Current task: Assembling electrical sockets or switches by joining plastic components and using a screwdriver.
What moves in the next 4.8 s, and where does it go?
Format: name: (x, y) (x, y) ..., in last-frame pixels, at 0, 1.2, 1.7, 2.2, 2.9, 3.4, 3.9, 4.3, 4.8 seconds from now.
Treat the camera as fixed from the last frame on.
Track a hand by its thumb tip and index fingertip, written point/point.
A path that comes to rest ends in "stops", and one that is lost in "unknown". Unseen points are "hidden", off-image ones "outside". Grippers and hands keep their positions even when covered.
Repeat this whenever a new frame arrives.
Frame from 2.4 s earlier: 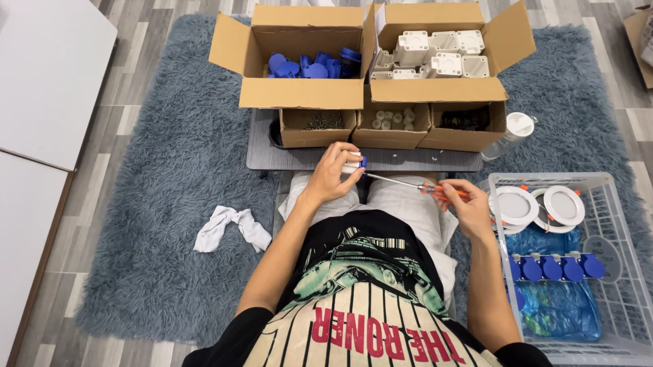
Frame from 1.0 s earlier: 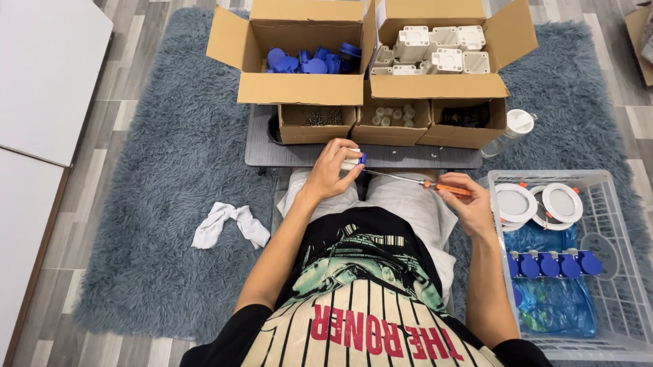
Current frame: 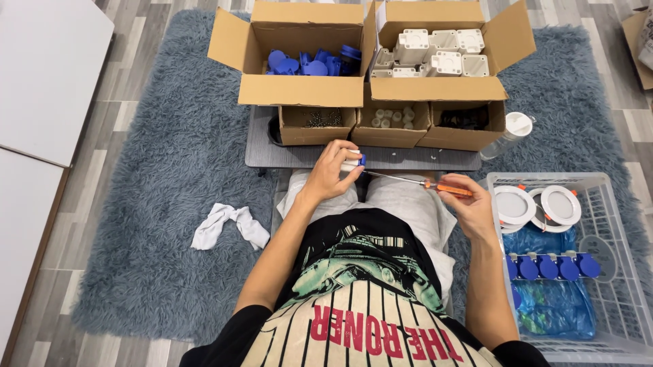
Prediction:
left hand: (363, 168)/(360, 158) (362, 170)/(361, 157) (347, 142)/(351, 141) (356, 174)/(356, 147) (349, 180)/(361, 164) (362, 176)/(358, 169) (360, 172)/(359, 167) (360, 170)/(362, 161) (361, 168)/(361, 162)
right hand: (438, 194)/(446, 178) (447, 193)/(450, 186) (457, 190)/(458, 184) (460, 188)/(460, 179) (465, 180)/(461, 176) (460, 181)/(456, 178) (454, 181)/(449, 179) (440, 191)/(443, 180) (441, 183)/(439, 177)

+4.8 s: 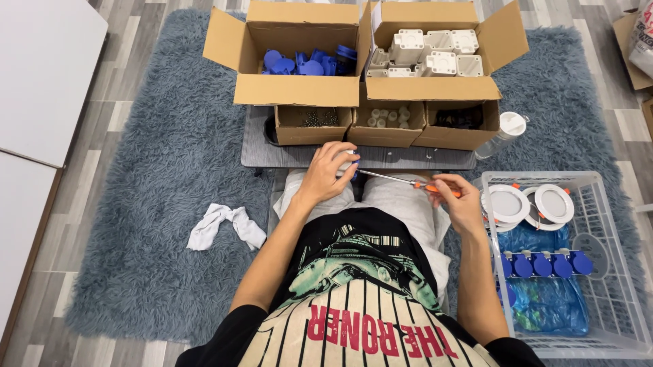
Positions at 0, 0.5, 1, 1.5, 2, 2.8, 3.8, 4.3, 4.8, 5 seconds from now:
right hand: (438, 181)/(435, 175) (439, 179)/(433, 180) (440, 177)/(430, 184) (428, 189)/(435, 176) (432, 190)/(437, 177) (446, 176)/(433, 177) (443, 177)/(432, 177) (444, 179)/(436, 177) (451, 183)/(444, 179) (454, 183)/(447, 178)

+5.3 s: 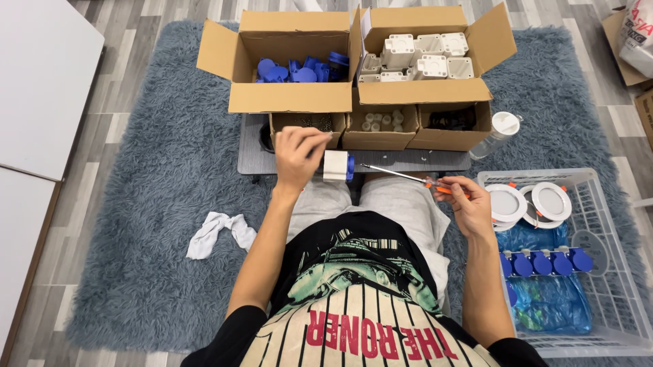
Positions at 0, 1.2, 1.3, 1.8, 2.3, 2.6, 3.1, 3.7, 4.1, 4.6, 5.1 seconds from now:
orange-handled screwdriver: (417, 179) (417, 177) (416, 178) (413, 179) (408, 181) (408, 183) (407, 185) (407, 183) (411, 182) (412, 181) (404, 187)
left hand: (326, 136)/(329, 138) (355, 175)/(352, 158) (357, 174)/(350, 162) (351, 171)/(349, 165) (350, 171)/(351, 165) (350, 170)/(352, 166) (347, 174)/(351, 167) (346, 174)/(351, 168) (352, 170)/(353, 165) (345, 157)/(349, 154) (334, 147)/(333, 146)
right hand: (455, 183)/(446, 178) (458, 177)/(451, 173) (457, 178)/(450, 174) (451, 178)/(445, 174) (437, 183)/(430, 175) (431, 186)/(429, 178) (432, 183)/(429, 175) (429, 185)/(427, 178) (437, 187)/(436, 180) (441, 187)/(438, 180) (431, 190)/(427, 184)

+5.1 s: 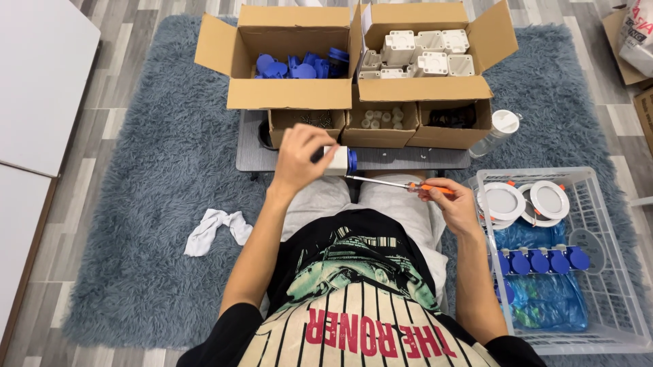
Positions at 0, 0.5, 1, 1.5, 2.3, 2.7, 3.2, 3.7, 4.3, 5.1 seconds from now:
orange-handled screwdriver: (404, 186) (411, 180) (416, 173) (415, 177) (411, 178) (410, 178) (408, 178) (409, 178) (411, 180) (406, 184)
left hand: (335, 144)/(334, 143) (349, 167)/(346, 139) (349, 175)/(350, 149) (348, 177)/(354, 162) (352, 170)/(353, 164) (351, 169)/(353, 167) (348, 171)/(351, 167) (348, 171)/(351, 167) (354, 168)/(351, 168) (333, 132)/(327, 135)
right hand: (431, 189)/(428, 182) (443, 184)/(440, 176) (454, 180)/(448, 173) (455, 179)/(448, 174) (446, 181)/(441, 176) (438, 182)/(439, 173) (426, 184)/(431, 173) (427, 182)/(431, 174) (436, 180)/(430, 177) (434, 181)/(426, 179)

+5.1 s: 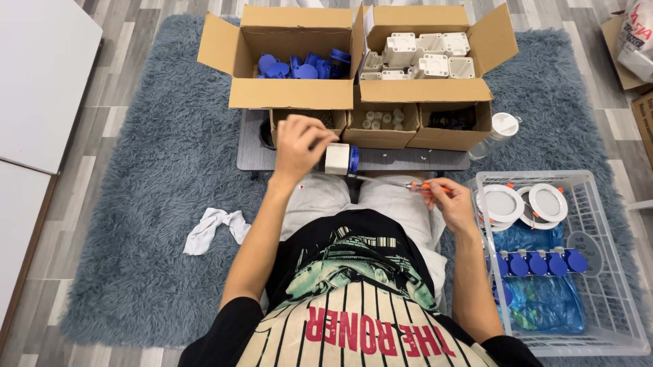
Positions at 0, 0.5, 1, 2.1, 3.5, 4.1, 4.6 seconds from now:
orange-handled screwdriver: (405, 185) (372, 202) (361, 217) (385, 220) stops
left hand: (334, 132)/(327, 135) (326, 141)/(311, 152) (339, 180)/(324, 189) (354, 194)/(342, 194) (354, 187)/(363, 161) (351, 189)/(362, 165) (348, 182)/(356, 161)
right hand: (433, 183)/(425, 181) (390, 210)/(389, 201) (362, 223)/(359, 217) (315, 333)/(298, 333) (300, 280)/(291, 277) (297, 281)/(295, 280) (298, 278)/(297, 279)

